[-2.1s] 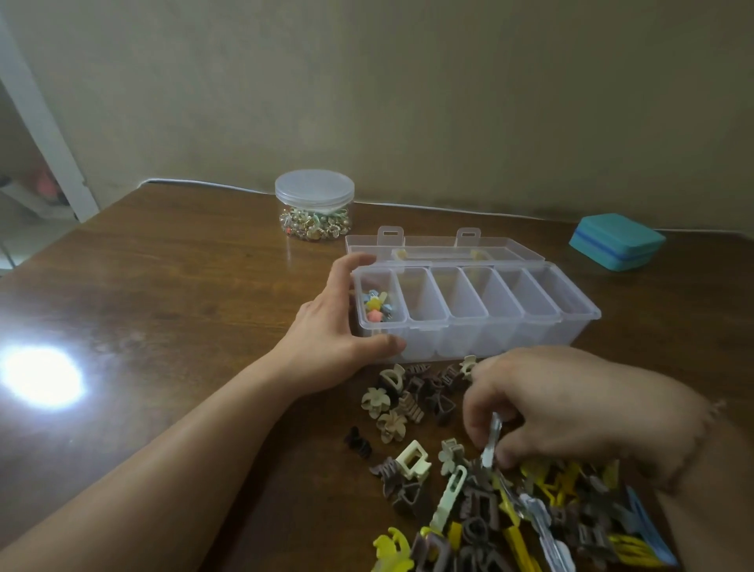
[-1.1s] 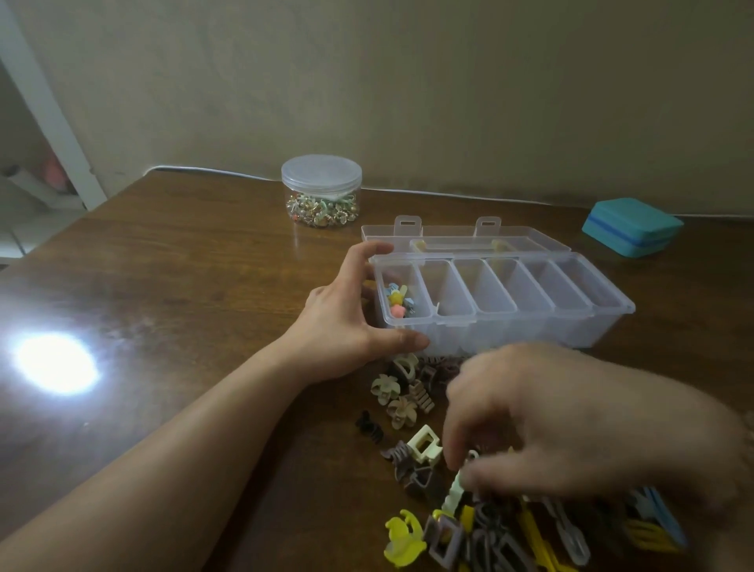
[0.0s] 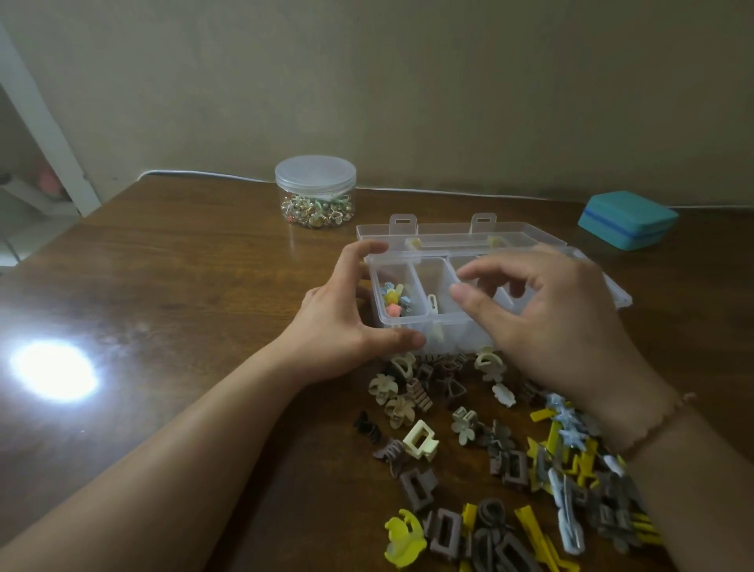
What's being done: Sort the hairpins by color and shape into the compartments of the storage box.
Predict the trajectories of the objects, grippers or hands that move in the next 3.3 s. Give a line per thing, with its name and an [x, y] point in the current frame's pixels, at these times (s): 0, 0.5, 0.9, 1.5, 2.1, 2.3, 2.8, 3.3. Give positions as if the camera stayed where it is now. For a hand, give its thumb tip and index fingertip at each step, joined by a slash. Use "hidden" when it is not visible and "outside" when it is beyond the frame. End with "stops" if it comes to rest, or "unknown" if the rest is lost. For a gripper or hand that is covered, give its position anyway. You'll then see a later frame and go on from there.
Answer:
yellow claw clip: [404, 538] [404, 538] [404, 399] [444, 335] stops
yellow clip with solid stars: hidden hidden hidden [551, 441] [526, 437] [517, 424] [487, 279] [433, 305]
right hand: [456, 288]/[451, 270] outside/[382, 531] [394, 414]/[370, 400] [454, 295]/[442, 280] [503, 461]/[495, 429] [496, 425]/[490, 412] [498, 274]/[504, 279] [499, 341]/[471, 310]

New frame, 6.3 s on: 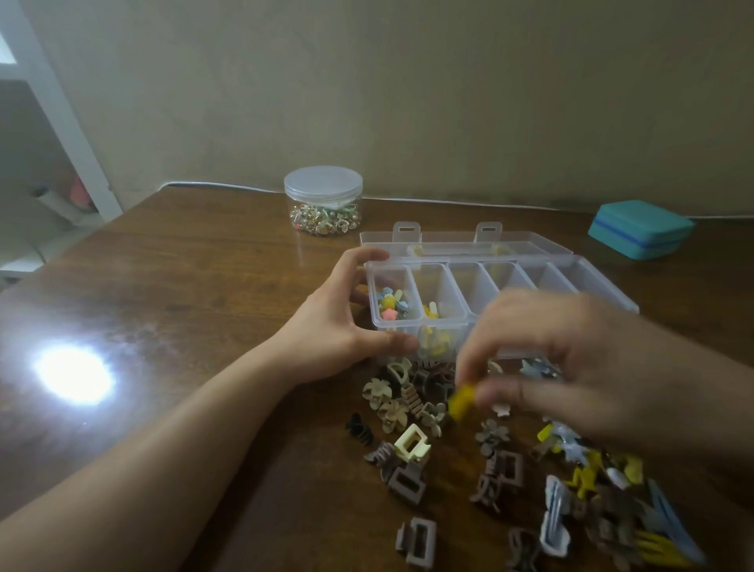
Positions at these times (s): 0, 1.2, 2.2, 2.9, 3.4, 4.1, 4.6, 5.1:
white wavy hair clip: [555, 515] [573, 401] hidden hidden hidden hidden hidden hidden
slim yellow hair clip: [531, 406] [531, 406] [545, 410] [430, 306] [430, 306] hidden hidden hidden
yellow oval hair clip: hidden hidden [566, 434] [566, 434] [566, 434] [456, 298] [443, 314] [443, 314]
right hand: [456, 407]/[441, 403] [528, 438]/[494, 439] [548, 409]/[535, 405] [454, 295]/[457, 289] [527, 472]/[489, 429] [445, 262]/[448, 258] [495, 424]/[455, 399] [476, 409]/[459, 395]

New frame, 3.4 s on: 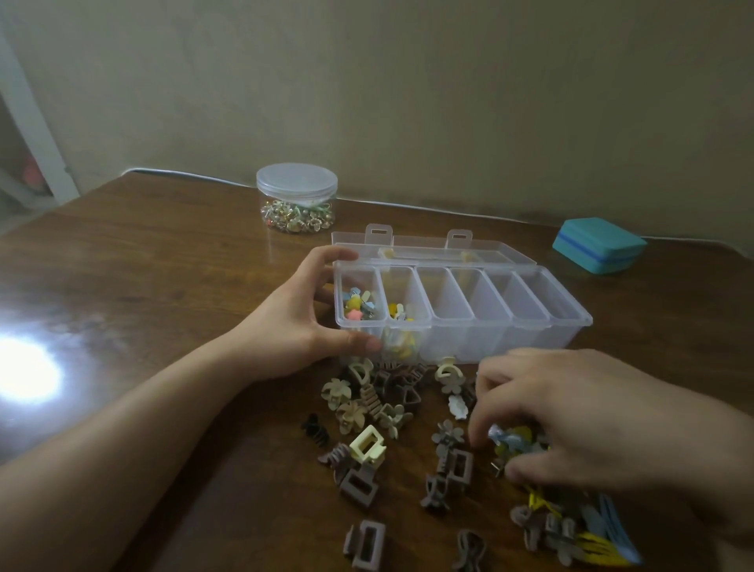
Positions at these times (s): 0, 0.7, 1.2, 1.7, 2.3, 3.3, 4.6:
yellow oval hair clip: [518, 438] [420, 300] [408, 318] stops
blue three-star clip: [512, 440] hidden hidden hidden hidden [487, 506] hidden
right hand: [478, 474]/[445, 431] [410, 264]/[413, 260] [450, 427]/[413, 401] [433, 411]/[418, 397] [478, 351]/[478, 356] [476, 511]/[455, 459] [484, 373]/[455, 360]

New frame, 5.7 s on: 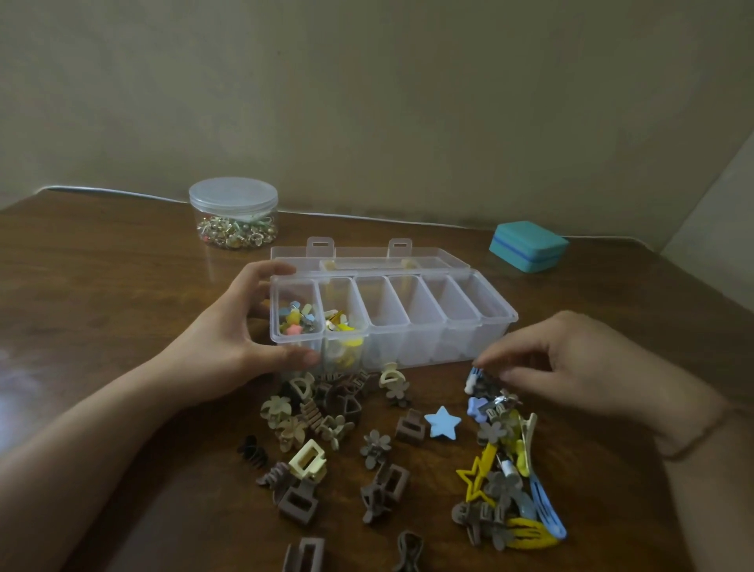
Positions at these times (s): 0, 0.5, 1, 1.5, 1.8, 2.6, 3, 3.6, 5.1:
blue and silver hair clip: [474, 379] [476, 382] [403, 284] hidden hidden hidden hidden hidden hidden
cream alligator clip: [527, 441] [527, 441] [527, 441] [527, 441] [540, 447] [383, 329] [383, 329] [383, 329] hidden
olive-yellow oval clip: [516, 432] [516, 432] [516, 432] [516, 432] [516, 432] [516, 432] [516, 432] [521, 435] [376, 336]
lavender flower clip: [478, 408] [478, 408] [478, 408] [478, 408] [478, 408] [478, 408] [478, 408] [478, 408] [418, 354]
left hand: [324, 359]/[303, 263] [313, 363]/[302, 263] [313, 359]/[300, 263] [315, 362]/[303, 262] [331, 369]/[308, 264] [317, 371]/[307, 268] stops
right hand: [492, 375]/[468, 375] [480, 383]/[466, 372] [409, 275]/[402, 276] [528, 415]/[511, 397] [537, 450]/[510, 408] [444, 291]/[422, 276] [514, 428]/[520, 423] [496, 430]/[499, 423] [414, 367]/[406, 345]

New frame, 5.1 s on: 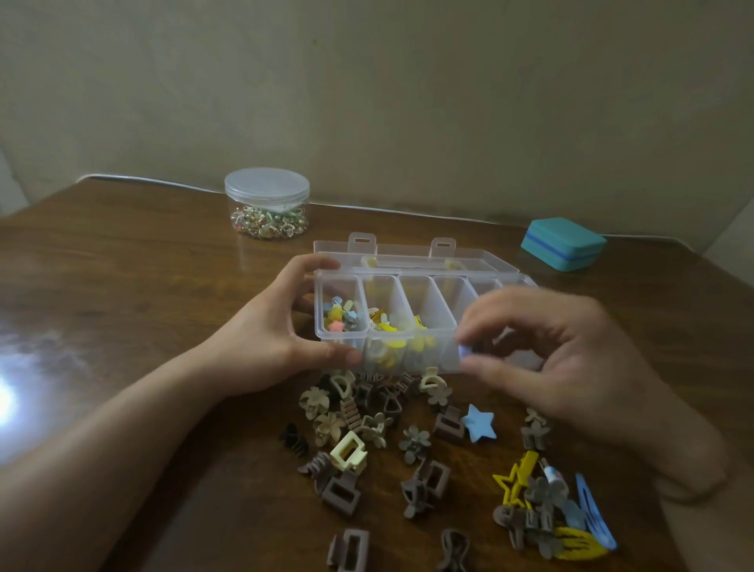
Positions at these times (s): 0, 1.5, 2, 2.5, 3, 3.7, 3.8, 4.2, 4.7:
lavender flower clip: [467, 350] [417, 316] [417, 316] hidden hidden hidden hidden hidden hidden
yellow star-outline hair clip: [517, 480] [493, 406] [422, 318] [422, 318] [422, 318] [422, 318] [422, 318] hidden hidden
white and blue hair clip: [556, 482] [556, 482] [556, 482] [546, 491] [528, 461] [423, 303] stops
yellow snap clip: [580, 544] [580, 544] [580, 544] [580, 544] [580, 544] [580, 544] [580, 544] [580, 544] [594, 551]
right hand: [460, 364]/[452, 340] [510, 403]/[488, 388] [452, 317]/[444, 311] [542, 512]/[494, 474] [507, 477]/[494, 440] [508, 324]/[488, 302] [531, 319]/[512, 303] outside/[554, 513] outside/[586, 546]

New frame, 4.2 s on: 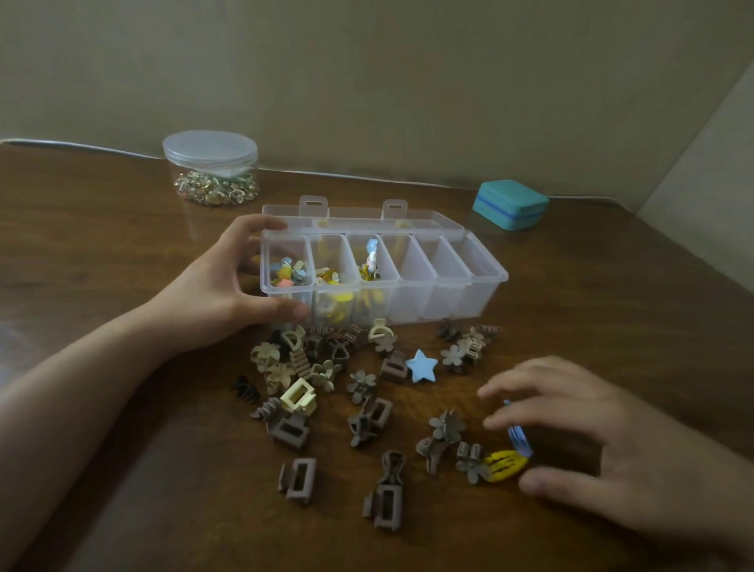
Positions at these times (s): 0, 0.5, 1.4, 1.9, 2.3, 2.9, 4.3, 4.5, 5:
yellow snap clip: [505, 465] [505, 452] [311, 265] stops
blue snap clip: [518, 436] [518, 436] [518, 436] [503, 430] [512, 440] [318, 270] stops
light blue star clip: [422, 366] [422, 366] [422, 366] [422, 366] [422, 366] [422, 366] [422, 316] [385, 225] [366, 261]
left hand: [305, 314]/[294, 220] [305, 313]/[291, 219] [306, 314]/[293, 220] [311, 314]/[291, 219] [310, 314]/[290, 217] [308, 308]/[288, 216] [288, 300]/[279, 213] [297, 309]/[288, 219] [299, 307]/[290, 216]
right hand: [520, 487]/[476, 427] [513, 467]/[501, 450] [492, 373]/[467, 344] [491, 421]/[484, 401] [507, 441]/[494, 422] [339, 238]/[336, 242] [401, 341]/[397, 316] [362, 232]/[373, 226] [452, 252]/[459, 259]

